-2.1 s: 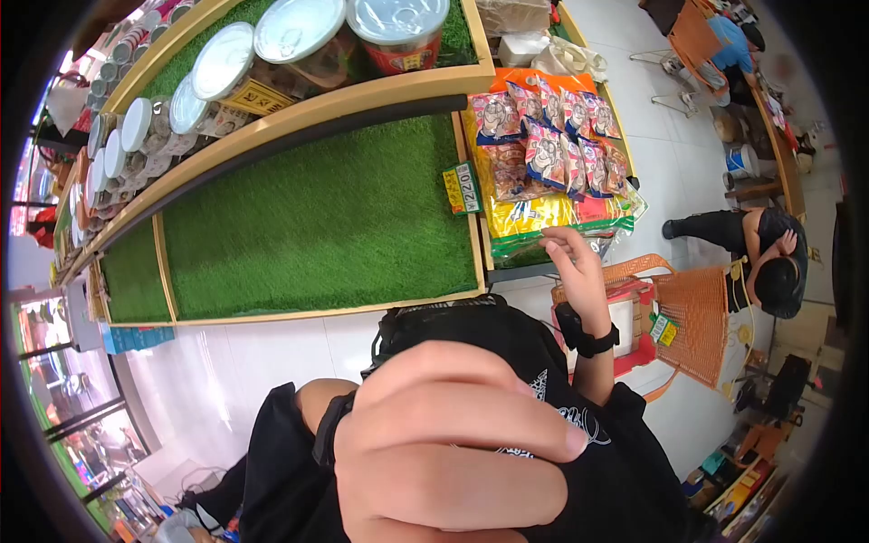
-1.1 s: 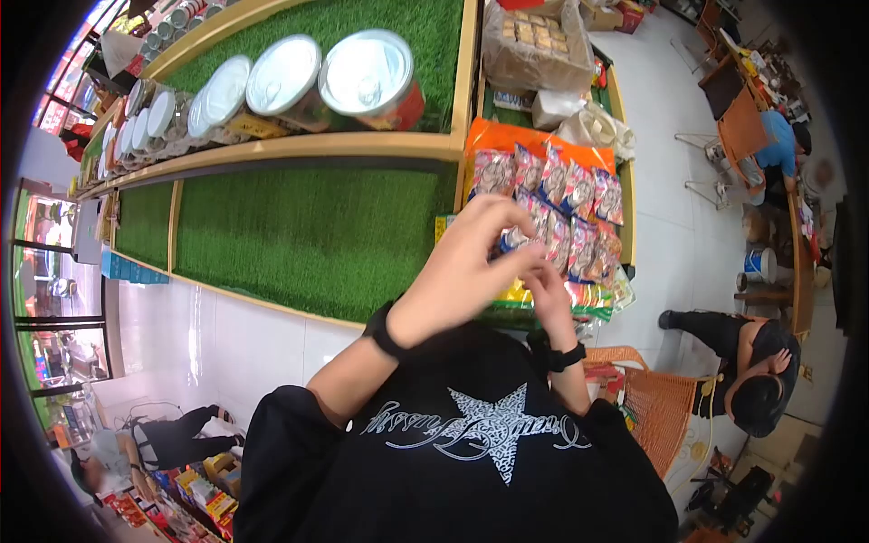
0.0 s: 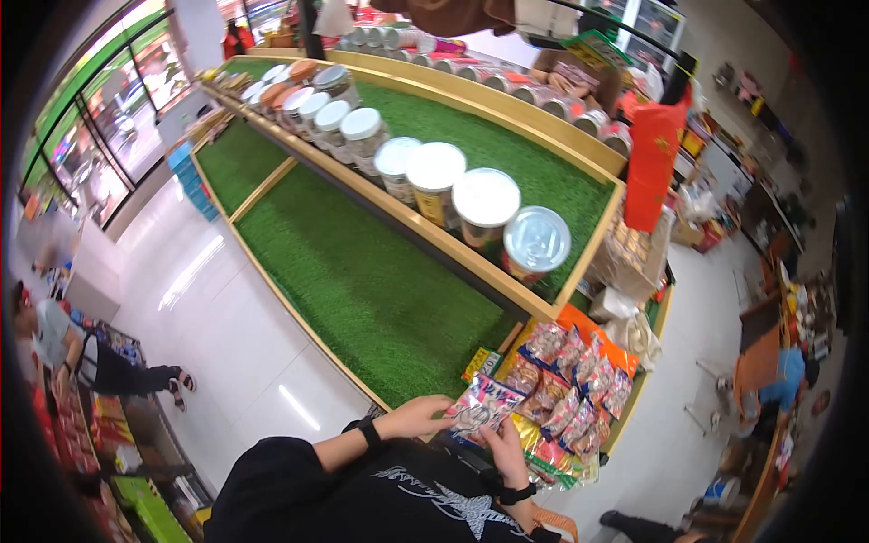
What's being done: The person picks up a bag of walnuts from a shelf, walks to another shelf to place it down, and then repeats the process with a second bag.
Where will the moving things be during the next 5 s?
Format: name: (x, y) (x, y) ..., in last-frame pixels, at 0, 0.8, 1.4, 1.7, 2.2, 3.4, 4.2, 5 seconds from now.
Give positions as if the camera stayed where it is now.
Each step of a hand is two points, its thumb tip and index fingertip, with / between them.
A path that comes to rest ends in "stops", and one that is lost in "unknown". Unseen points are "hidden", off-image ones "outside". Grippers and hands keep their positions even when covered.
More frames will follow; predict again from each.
pink and blue walnut bag: (483, 407) (304, 387) (168, 387) (164, 368) (154, 284) (129, 239) (140, 192) (149, 173)
left hand: (455, 425)/(457, 411) (285, 400)/(292, 397) (168, 395)/(172, 391) (162, 378)/(168, 377) (153, 289)/(160, 293) (129, 248)/(133, 249) (138, 203)/(139, 208) (148, 183)/(149, 188)
right hand: (483, 426)/(486, 410) (306, 405)/(310, 389) (170, 392)/(175, 387) (165, 368)/(172, 371) (158, 280)/(170, 280) (132, 242)/(137, 244) (143, 195)/(149, 200) (153, 177)/(155, 178)

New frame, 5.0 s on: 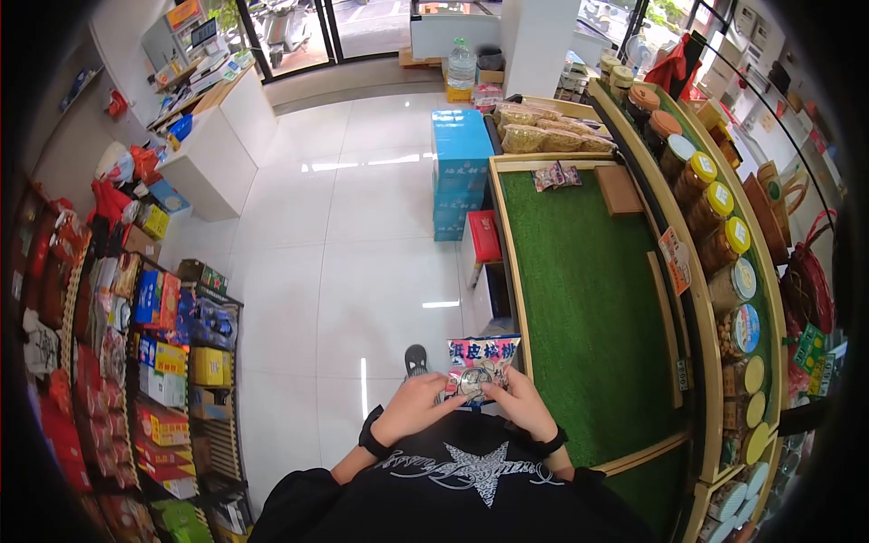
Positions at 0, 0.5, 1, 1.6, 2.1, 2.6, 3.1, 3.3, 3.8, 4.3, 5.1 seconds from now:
pink and blue walnut bag: (479, 368) (404, 266) (403, 221) (466, 140) (520, 139) (529, 149) (530, 184) (533, 180) (531, 182) (531, 182) hidden
left hand: (463, 400)/(452, 391) (394, 290)/(386, 283) (392, 242)/(386, 239) (457, 150)/(446, 153) (506, 142)/(506, 136) (518, 139)/(520, 141) (522, 180)/(526, 186) (530, 175)/(533, 181) (500, 183)/(504, 188) (496, 279)/(505, 290) (536, 428)/(538, 441)
right hand: (484, 385)/(483, 377) (413, 282)/(418, 276) (408, 231)/(417, 233) (471, 146)/(478, 148) (525, 146)/(531, 144) (529, 157)/(534, 160) (535, 179)/(535, 189) (538, 176)/(541, 189) (516, 235)/(514, 237) (456, 340)/(462, 342) (461, 457)/(470, 463)

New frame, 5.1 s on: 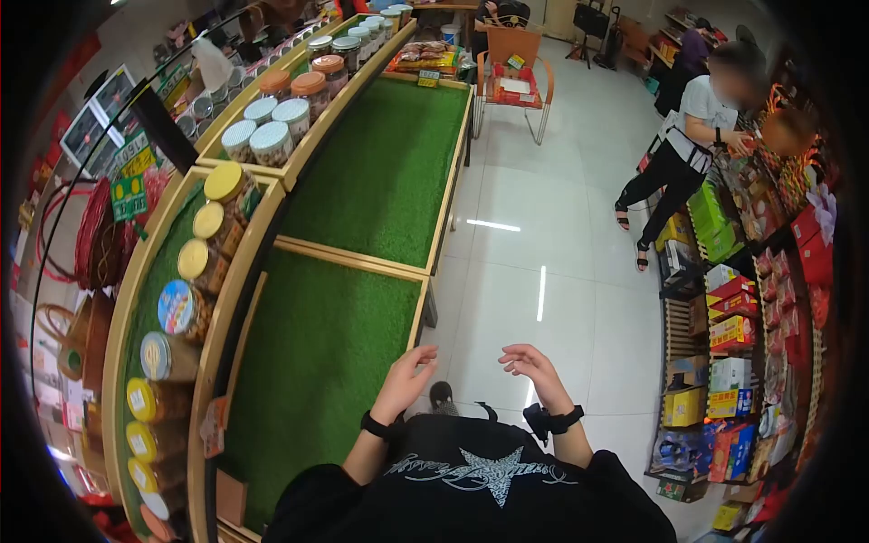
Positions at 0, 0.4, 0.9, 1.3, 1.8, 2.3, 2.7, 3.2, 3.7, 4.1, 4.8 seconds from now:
left hand: (434, 365)/(434, 349) (426, 332)/(428, 321) (475, 248)/(474, 241) (518, 202)/(514, 197) (512, 150)/(510, 147) (493, 109)/(492, 108) (496, 98)/(493, 98) (527, 79)/(524, 79) (518, 72)/(516, 71) (496, 49)/(494, 49) (455, 47)/(453, 49)
right hand: (516, 363)/(507, 351) (511, 331)/(503, 326) (547, 234)/(540, 228) (569, 203)/(563, 196) (549, 161)/(545, 157) (531, 121)/(528, 119) (535, 102)/(532, 102) (556, 85)/(553, 86) (547, 78)/(544, 79) (525, 56)/(522, 57) (484, 51)/(480, 53)

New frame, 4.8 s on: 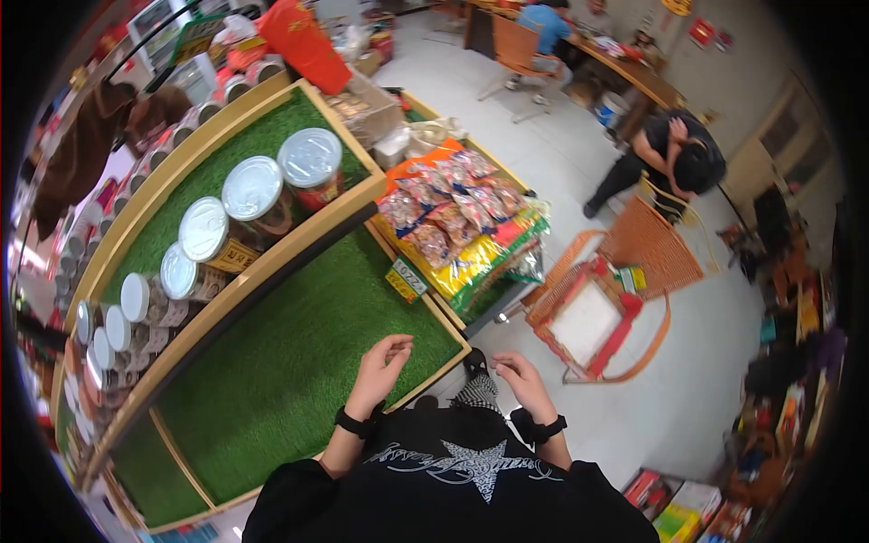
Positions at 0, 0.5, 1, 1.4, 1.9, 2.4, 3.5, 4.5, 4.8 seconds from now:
pink and blue walnut bag: (472, 212) (472, 212) (471, 215) (474, 214) (417, 332) outside outside outside outside
left hand: (407, 352)/(410, 340) (474, 273)/(467, 264) (499, 220)/(481, 221) (501, 231)/(477, 222) (443, 402)/(442, 377) outside/(421, 542) outside outside outside
right hand: (498, 368)/(493, 360) (510, 246)/(502, 243) (500, 234)/(494, 232) (496, 234)/(488, 239) (442, 343)/(422, 334) outside outside outside outside

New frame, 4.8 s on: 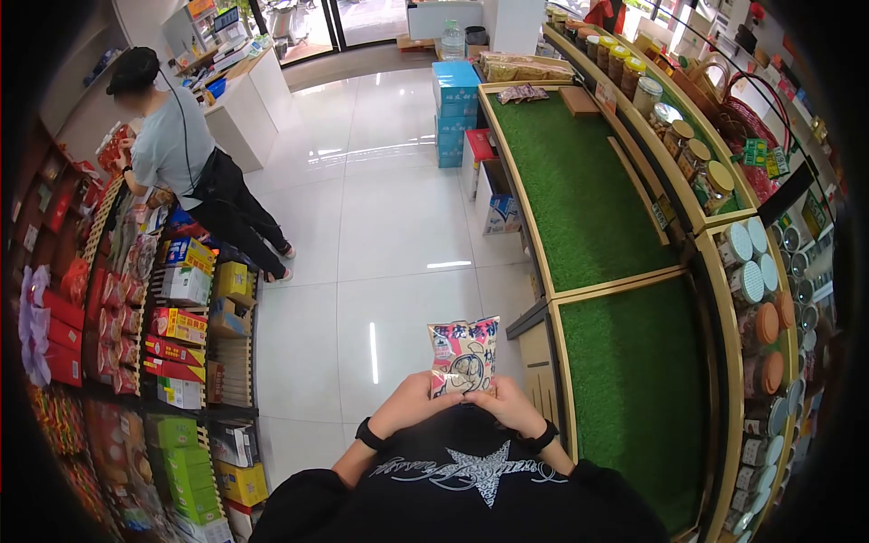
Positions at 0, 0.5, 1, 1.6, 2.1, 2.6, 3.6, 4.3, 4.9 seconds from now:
pink and blue walnut bag: (463, 357) (471, 258) (503, 182) (463, 119) (414, 100) (416, 77) (486, 50) (489, 49) (502, 93)
left hand: (458, 397)/(456, 386) (469, 299)/(466, 296) (505, 216)/(500, 216) (461, 143)/(461, 146) (412, 124)/(414, 126) (417, 94)/(419, 96) (478, 57)/(480, 62) (481, 52)/(486, 57) (496, 96)/(497, 98)
right hand: (466, 398)/(464, 392) (475, 303)/(473, 299) (509, 220)/(505, 220) (466, 147)/(464, 150) (415, 119)/(418, 125) (421, 94)/(426, 100) (481, 62)/(481, 67) (483, 58)/(490, 64) (496, 100)/(501, 104)

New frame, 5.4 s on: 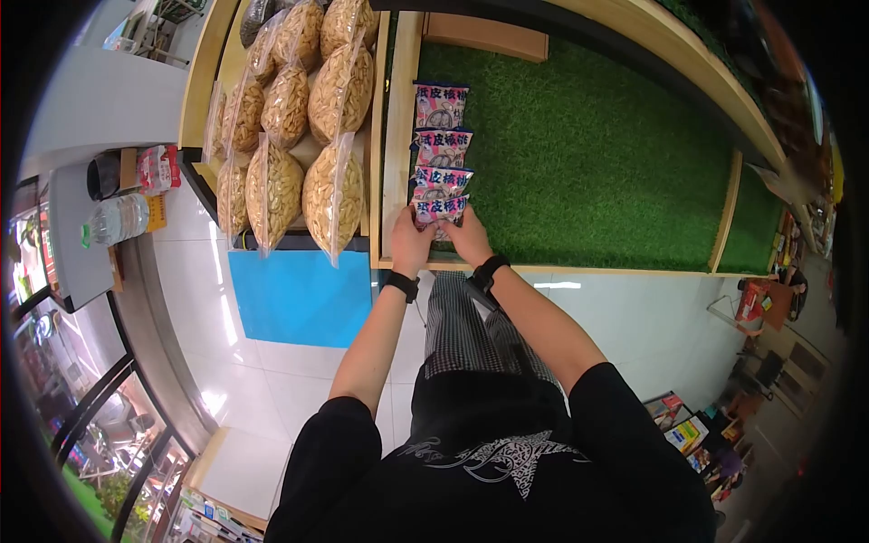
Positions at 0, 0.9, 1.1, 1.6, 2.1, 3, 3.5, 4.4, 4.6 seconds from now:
left hand: (434, 224)/(416, 208) (474, 300)/(463, 284) (544, 321)/(537, 303) (679, 384)/(678, 375) (700, 384)/(701, 379) (746, 331)/(744, 327) (756, 340)/(754, 336) (758, 351)/(757, 347) (770, 340)/(768, 337)
right hand: (440, 223)/(454, 202) (550, 331)/(547, 319) (599, 356)/(596, 343) (681, 428)/(683, 421) (683, 429)/(683, 424) (728, 382)/(728, 378) (745, 378)/(745, 374) (746, 377)/(746, 374) (759, 369)/(758, 366)

